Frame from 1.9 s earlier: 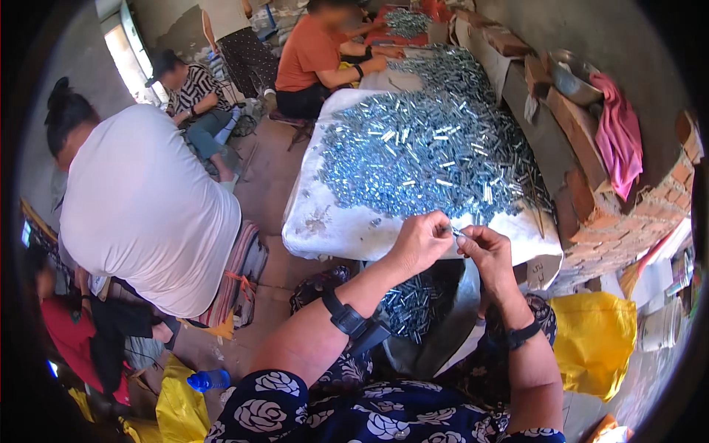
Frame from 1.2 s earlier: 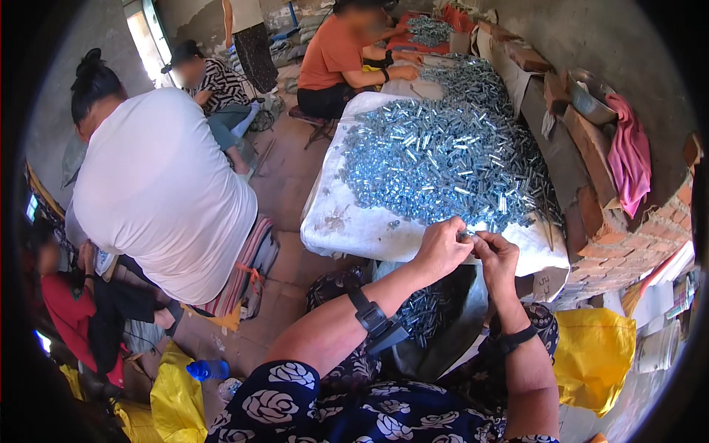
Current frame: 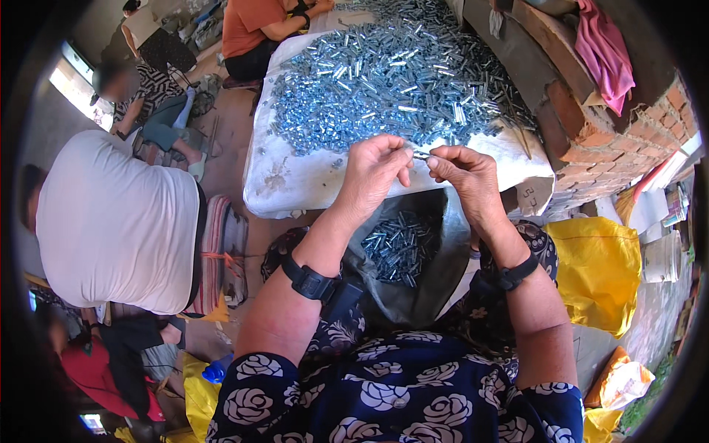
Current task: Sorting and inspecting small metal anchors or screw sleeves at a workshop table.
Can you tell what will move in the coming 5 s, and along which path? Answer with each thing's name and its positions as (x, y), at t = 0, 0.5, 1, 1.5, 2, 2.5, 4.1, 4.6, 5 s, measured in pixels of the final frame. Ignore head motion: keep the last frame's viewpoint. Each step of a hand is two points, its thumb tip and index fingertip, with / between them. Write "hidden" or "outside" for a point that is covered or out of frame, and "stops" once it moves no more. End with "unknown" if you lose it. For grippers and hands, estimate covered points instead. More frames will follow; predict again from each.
small silver metal anchor sleeve: (421, 155) (419, 154) (440, 164) (441, 165) (438, 160) (439, 165) hidden hidden hidden
left hand: (411, 153)/(412, 152) (412, 150)/(414, 150) (427, 159)/(434, 160) (432, 158)/(438, 163) (426, 156)/(438, 160) (429, 162)/(439, 165) (399, 161)/(404, 154) (404, 155)/(406, 149) (404, 151)/(403, 143)
right hand: (432, 162)/(431, 156) (432, 159)/(431, 151) (448, 165)/(444, 160) (450, 166)/(443, 161) (450, 162)/(446, 157) (452, 167)/(445, 166) (448, 140)/(448, 124) (449, 139)/(450, 129) (447, 140)/(444, 141)

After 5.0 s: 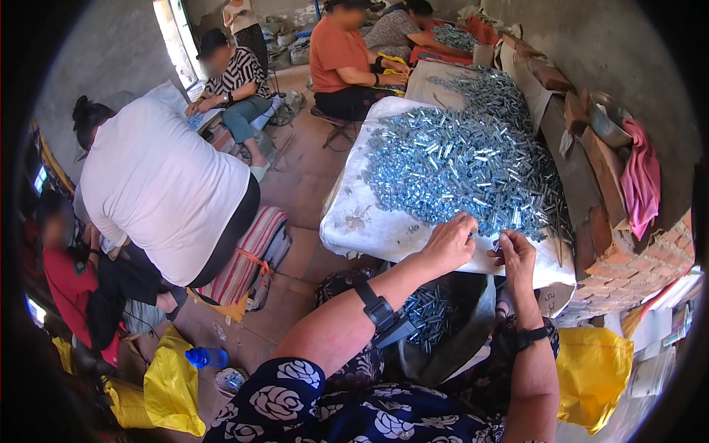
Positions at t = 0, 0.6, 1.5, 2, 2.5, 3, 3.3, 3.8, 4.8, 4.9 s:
small silver metal anchor sleeve: (496, 244) (486, 248) (480, 245) (482, 239) (485, 245) (485, 246) (485, 250) (490, 253) hidden hidden
left hand: (469, 236)/(471, 230) (474, 236)/(473, 231) (474, 240)/(475, 236) (475, 239)/(475, 236) (479, 244)/(478, 243) (479, 246)/(477, 246) (481, 249)/(480, 247) (485, 255)/(488, 254) (469, 272)/(465, 270) (468, 255)/(465, 253)
right hand: (504, 237)/(501, 237) (492, 256)/(490, 249) (491, 248)/(488, 244) (493, 243)/(491, 241) (496, 248)/(495, 246) (493, 248)/(493, 246) (493, 251)/(493, 247) (498, 254)/(497, 251) (483, 285)/(479, 277) (495, 268)/(494, 259)

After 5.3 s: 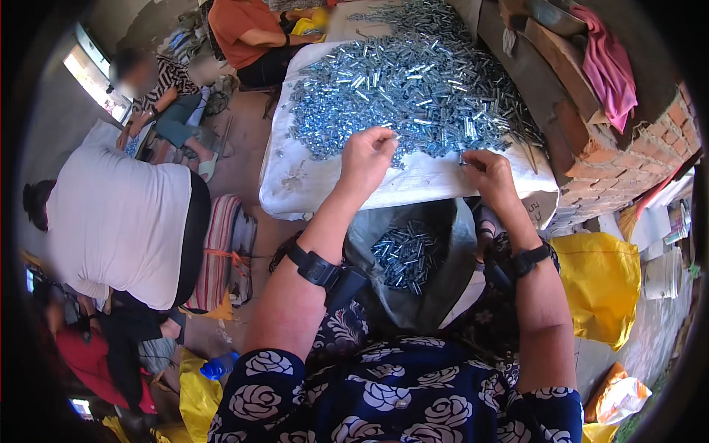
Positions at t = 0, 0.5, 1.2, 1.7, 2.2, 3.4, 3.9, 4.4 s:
small silver metal anchor sleeve: hidden (465, 157) (467, 159) (451, 158) (435, 167) (436, 191) stops
left hand: (394, 144)/(395, 140) (410, 153)/(408, 152) (414, 159)/(416, 152) (415, 155)/(421, 147) (426, 165)/(429, 154) (430, 194)/(435, 187) stops
right hand: (466, 169)/(464, 157) (462, 162)/(463, 150) (469, 165)/(467, 155) (460, 169)/(454, 157) (449, 177)/(443, 166) (450, 191)/(446, 184) stops

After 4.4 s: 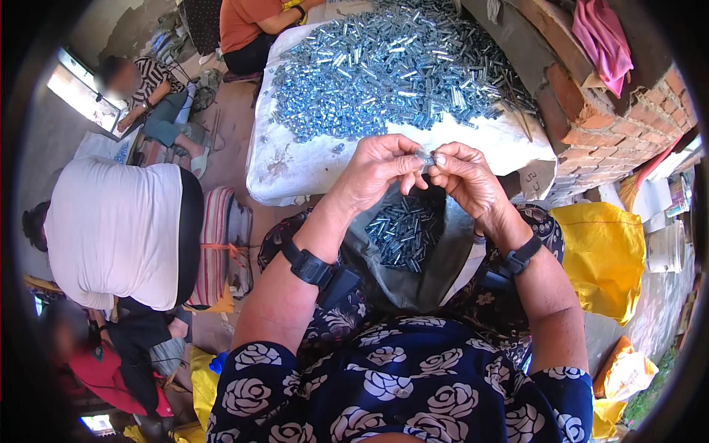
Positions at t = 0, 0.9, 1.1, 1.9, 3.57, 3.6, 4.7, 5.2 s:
small silver metal anchor sleeve: hidden hidden hidden hidden (423, 300) (422, 300) (402, 285) (419, 279)
left hand: (419, 161)/(425, 155) (399, 126)/(395, 124) (405, 123)/(399, 123) (409, 125)/(410, 121) (400, 301)/(408, 286) (399, 303)/(408, 288) (379, 296)/(386, 286) (396, 281)/(405, 271)
right hand: (443, 157)/(438, 152) (475, 133)/(474, 120) (473, 131)/(472, 119) (460, 144)/(456, 130) (448, 298)/(449, 290) (450, 298)/(450, 289) (420, 288)/(424, 276) (434, 284)/(440, 279)

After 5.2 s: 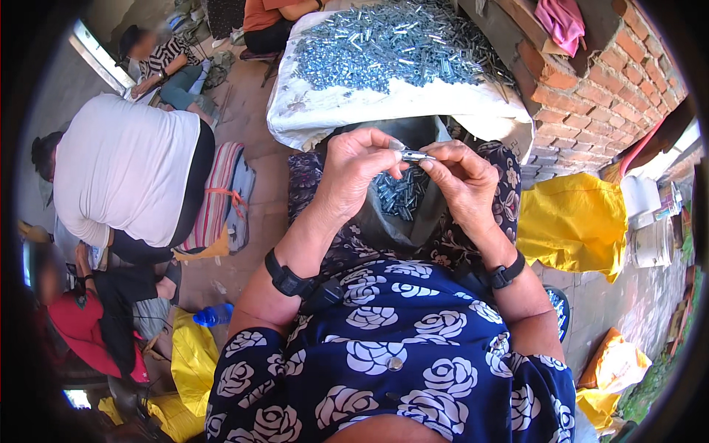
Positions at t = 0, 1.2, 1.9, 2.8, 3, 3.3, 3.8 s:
small silver metal anchor sleeve: (413, 156) (405, 146) (408, 157) (410, 159) (406, 166) (404, 167) hidden
left hand: (395, 154)/(402, 148) (393, 146)/(396, 141) (400, 160)/(404, 152) (284, 104)/(328, 66) (252, 88)/(300, 58) (218, 203)/(261, 174) (175, 237)/(189, 265)
right hand: (426, 166)/(430, 158) (422, 147)/(418, 147) (422, 154)/(420, 156) (417, 167)/(413, 161) (415, 169)/(410, 165) (411, 167)/(406, 167) (430, 96)/(428, 89)

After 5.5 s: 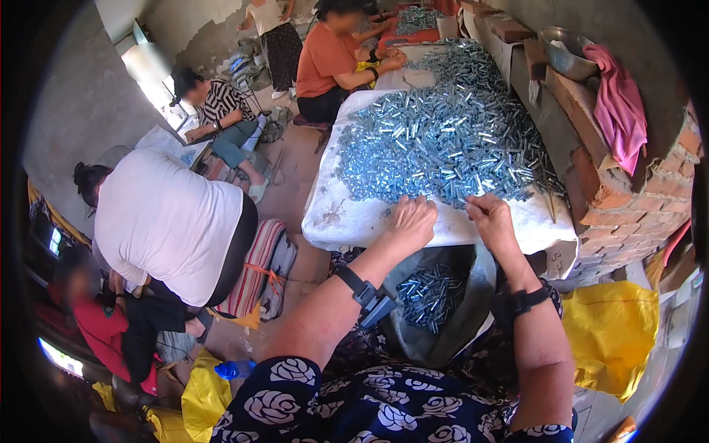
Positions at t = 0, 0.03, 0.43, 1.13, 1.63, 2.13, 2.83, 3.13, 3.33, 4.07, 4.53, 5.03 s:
small silver metal anchor sleeve: (465, 202) (465, 203) (454, 214) (441, 225) (440, 229) (439, 237) (444, 227) (445, 229) (444, 228) (440, 251) (442, 252) (431, 274)
left hand: (423, 218)/(423, 216) (423, 218)/(423, 216) (427, 219)/(427, 213) (431, 227)/(433, 221) (434, 228)/(435, 223) (430, 231)/(432, 227) (436, 233)/(435, 225) (436, 232)/(435, 226) (435, 232)/(436, 225) (432, 260)/(437, 247) (433, 256)/(437, 246) (426, 223)/(425, 220)
right hand: (469, 209)/(468, 201) (468, 210)/(467, 203) (461, 220)/(459, 216) (451, 229)/(449, 225) (448, 239)/(445, 228) (441, 253)/(437, 231) (458, 224)/(457, 221) (459, 226)/(458, 222) (458, 226)/(457, 222) (453, 249)/(451, 244) (454, 249)/(451, 245) (441, 276)/(437, 267)

